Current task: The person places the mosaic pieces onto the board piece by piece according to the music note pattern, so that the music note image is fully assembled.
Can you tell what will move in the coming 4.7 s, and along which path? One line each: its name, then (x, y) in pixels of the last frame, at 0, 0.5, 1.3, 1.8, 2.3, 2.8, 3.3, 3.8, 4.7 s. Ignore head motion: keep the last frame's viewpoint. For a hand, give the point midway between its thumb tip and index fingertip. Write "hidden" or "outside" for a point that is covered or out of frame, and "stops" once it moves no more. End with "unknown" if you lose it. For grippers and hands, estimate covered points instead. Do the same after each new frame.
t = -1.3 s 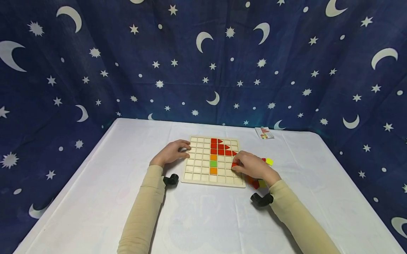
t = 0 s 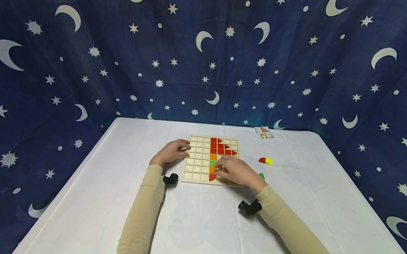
red quarter-circle tile: (262, 160) (262, 160) (262, 160) (260, 159) (258, 160) (222, 159) (199, 161) stops
right hand: (218, 173) (257, 156) (267, 162) (264, 162) (258, 162) (222, 161) (200, 162) (198, 164) (240, 156)

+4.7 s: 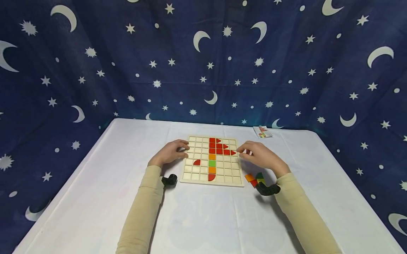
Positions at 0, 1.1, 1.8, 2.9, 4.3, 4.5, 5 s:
red quarter-circle tile: (254, 183) (253, 176) (255, 174) (252, 174) (210, 159) (205, 161) (204, 163)
right hand: (239, 156) (256, 178) (256, 178) (255, 177) (211, 162) (206, 162) (204, 165)

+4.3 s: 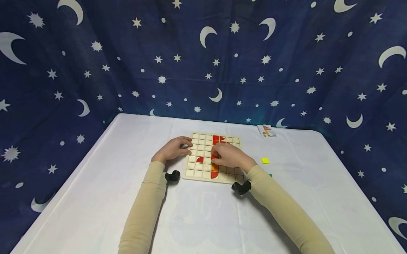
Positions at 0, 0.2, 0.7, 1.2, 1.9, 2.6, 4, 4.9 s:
orange square tile: (250, 169) (250, 169) (250, 169) (250, 169) (250, 169) (251, 167) (200, 165) (199, 166)
right hand: (214, 160) (209, 160) (208, 162) (215, 157) (268, 159) (252, 169) (201, 166) (233, 159)

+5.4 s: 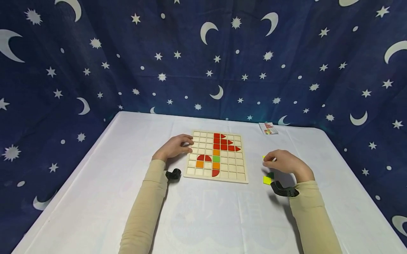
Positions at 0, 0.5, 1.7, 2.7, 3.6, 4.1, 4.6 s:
yellow square tile: (265, 157) (267, 159) (215, 164) (207, 165) stops
right hand: (265, 166) (271, 163) (217, 166) (209, 167) (233, 159) (275, 174) (271, 174)

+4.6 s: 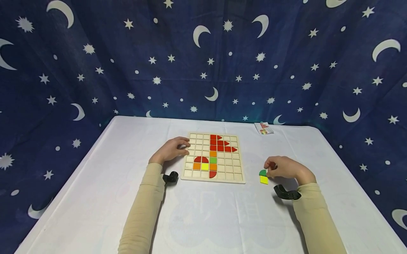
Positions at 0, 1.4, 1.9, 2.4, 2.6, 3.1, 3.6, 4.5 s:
green quarter-circle tile: (263, 173) (258, 168) (257, 167) (257, 169) (257, 168) (253, 166) (210, 169) (201, 171)
right hand: (268, 174) (260, 171) (259, 170) (261, 170) (260, 169) (254, 167) (211, 172) (203, 173)

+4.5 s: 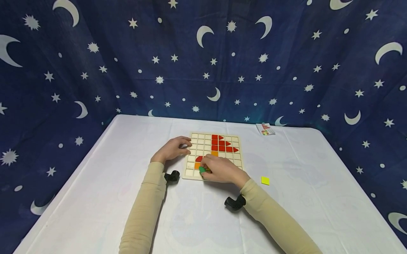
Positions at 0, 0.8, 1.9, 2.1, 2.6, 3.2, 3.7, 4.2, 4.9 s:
green quarter-circle tile: (203, 170) (201, 170) (198, 172) (197, 173) (197, 173) (196, 173) (197, 172) (192, 173) (196, 172)
right hand: (205, 173) (202, 173) (197, 175) (197, 175) (198, 175) (198, 174) (197, 171) (196, 175) (197, 175)

